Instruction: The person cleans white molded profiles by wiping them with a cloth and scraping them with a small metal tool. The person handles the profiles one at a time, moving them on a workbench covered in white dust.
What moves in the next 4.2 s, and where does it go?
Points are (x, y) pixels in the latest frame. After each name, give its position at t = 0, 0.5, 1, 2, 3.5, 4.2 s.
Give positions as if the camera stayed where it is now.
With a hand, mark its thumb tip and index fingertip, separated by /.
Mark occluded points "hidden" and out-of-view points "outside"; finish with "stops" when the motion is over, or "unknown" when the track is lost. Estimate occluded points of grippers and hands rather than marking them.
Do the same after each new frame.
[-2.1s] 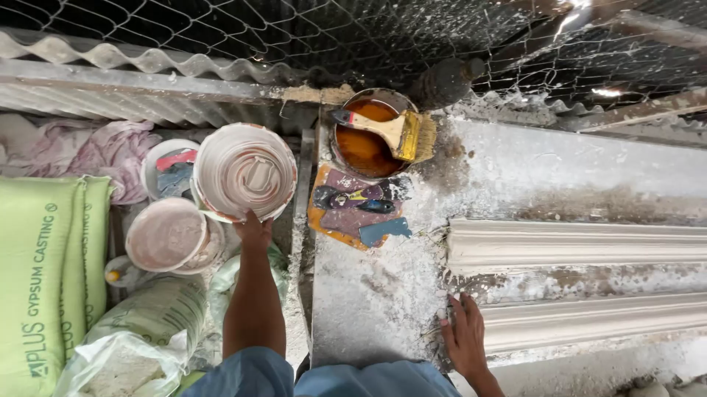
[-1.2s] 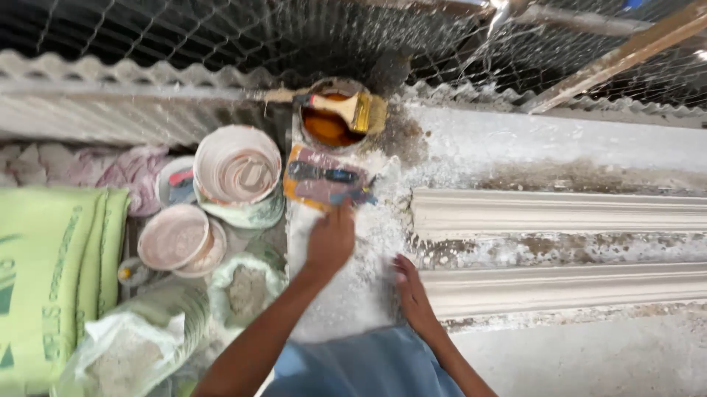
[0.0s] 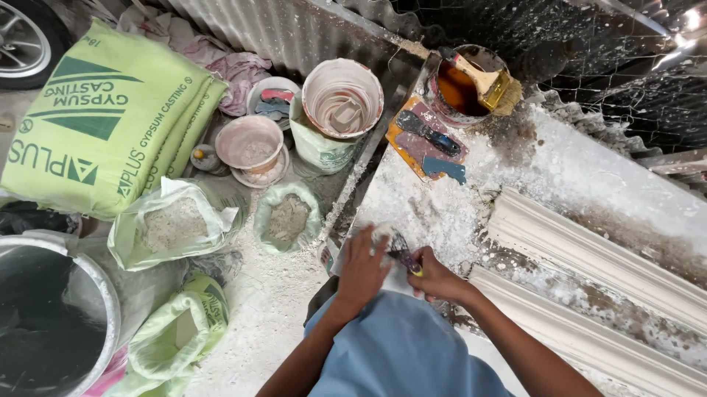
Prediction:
small metal scraper with dark patterned handle: (404, 256) (363, 227) (398, 252) (331, 237) (565, 317) (512, 283)
left hand: (391, 264)/(385, 235) (363, 235)/(351, 209) (387, 248)/(383, 228) (327, 249)/(325, 243) (572, 325)/(557, 300) (483, 290)/(484, 280)
right hand: (407, 278)/(414, 266) (363, 234)/(371, 234) (401, 255)/(409, 259) (430, 256)/(431, 241) (577, 339)/(568, 314) (529, 303)/(512, 281)

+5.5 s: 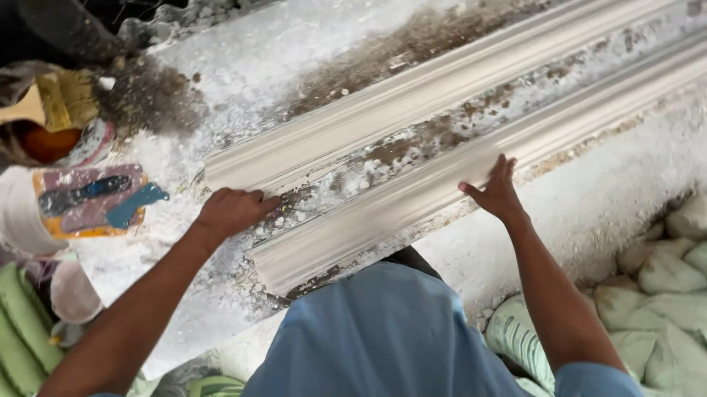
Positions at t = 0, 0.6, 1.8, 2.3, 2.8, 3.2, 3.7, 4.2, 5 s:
small metal scraper with dark patterned handle: (286, 201) (307, 214) (404, 182) (402, 186) (458, 155) (561, 103) (649, 61) (696, 49) outside
left hand: (270, 215)/(270, 202) (273, 221)/(289, 209) (400, 188)/(391, 182) (393, 192)/(387, 182) (453, 157)/(447, 143) (552, 104)/(541, 96) (639, 64)/(627, 59) (687, 50)/(678, 42) outside
right hand: (459, 186)/(506, 154) (449, 194)/(499, 163) (456, 203)/(506, 173) (462, 202)/(513, 171) (552, 178)/(577, 157) (602, 126)/(647, 108) (619, 116)/(656, 102) outside outside

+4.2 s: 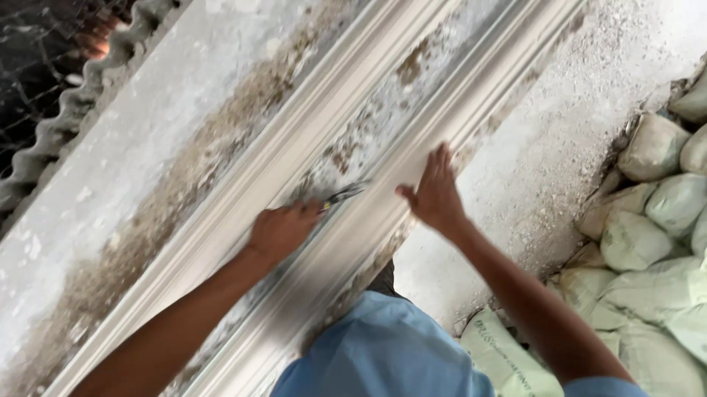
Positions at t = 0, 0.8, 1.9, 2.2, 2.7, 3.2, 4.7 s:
small metal scraper with dark patterned handle: (337, 198) (448, 48) outside outside outside outside outside
left hand: (318, 217)/(312, 203) (432, 66)/(426, 59) outside outside outside outside outside
right hand: (399, 188)/(436, 151) (534, 61)/(526, 50) outside outside outside outside outside

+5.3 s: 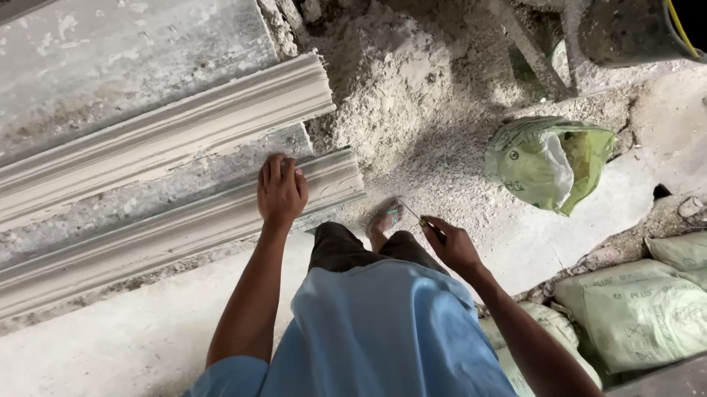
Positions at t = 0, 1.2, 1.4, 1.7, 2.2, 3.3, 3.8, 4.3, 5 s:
small metal scraper with dark patterned handle: (420, 219) (394, 176) (379, 176) (381, 155) (354, 142) (329, 85) (287, 49) (306, 14) (295, 230)
left hand: (297, 171)/(294, 162) (297, 170)/(292, 157) (304, 168)/(294, 144) (258, 130)/(240, 107) (243, 110)/(231, 91) (239, 107)/(227, 92) (239, 105)/(223, 87) (232, 100)/(216, 83) (290, 252)/(272, 231)
right hand: (425, 230)/(424, 217) (400, 187)/(400, 176) (385, 188)/(385, 177) (385, 168)/(388, 155) (353, 149)/(356, 136) (336, 88)/(339, 84) (295, 57)/(296, 43) (318, 28)/(327, 23) (317, 226)/(317, 237)

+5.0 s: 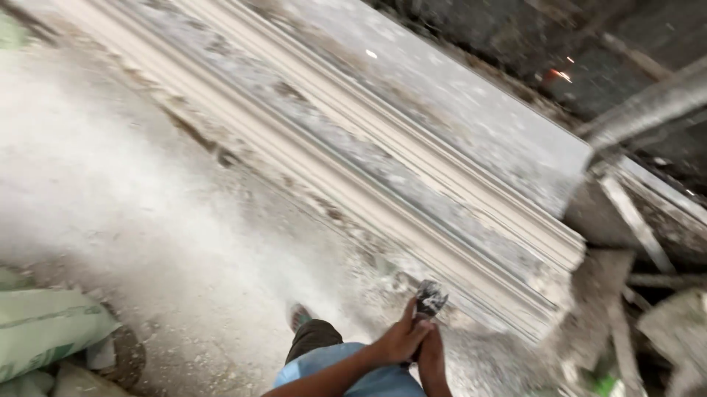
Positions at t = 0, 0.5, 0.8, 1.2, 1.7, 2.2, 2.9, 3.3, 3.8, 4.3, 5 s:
small metal scraper with dark patterned handle: (426, 309) (137, 255) (149, 226) outside outside outside outside outside outside outside outside
left hand: (426, 321)/(419, 292) (155, 270)/(148, 262) (155, 237)/(149, 233) (9, 62)/outside outside outside outside outside outside outside outside
right hand: (434, 321)/(418, 323) (246, 273)/(248, 270) (208, 223)/(211, 227) (88, 24)/(95, 30) outside outside outside outside outside outside outside

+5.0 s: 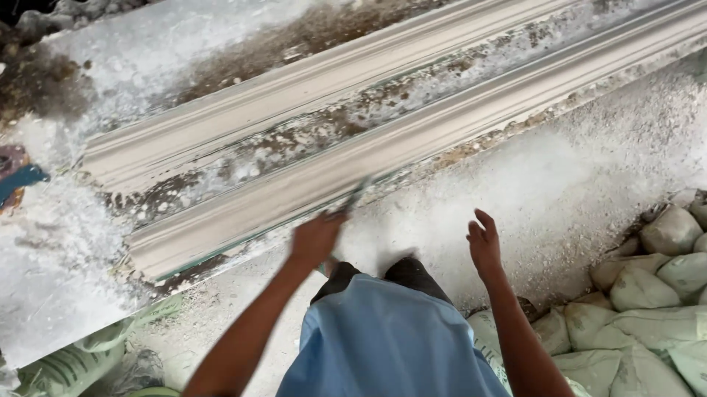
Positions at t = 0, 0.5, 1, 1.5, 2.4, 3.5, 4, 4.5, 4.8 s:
small metal scraper with dark patterned handle: (351, 201) (487, 141) (503, 125) (581, 99) (633, 70) outside outside outside outside
left hand: (335, 228)/(346, 217) (473, 164)/(483, 157) (491, 151)/(498, 144) (576, 130)/(580, 116) (628, 90)/(629, 84) outside outside outside outside
right hand: (468, 224)/(473, 211) (521, 202)/(522, 189) (596, 195)/(588, 188) (697, 179)/(686, 175) outside outside outside outside outside

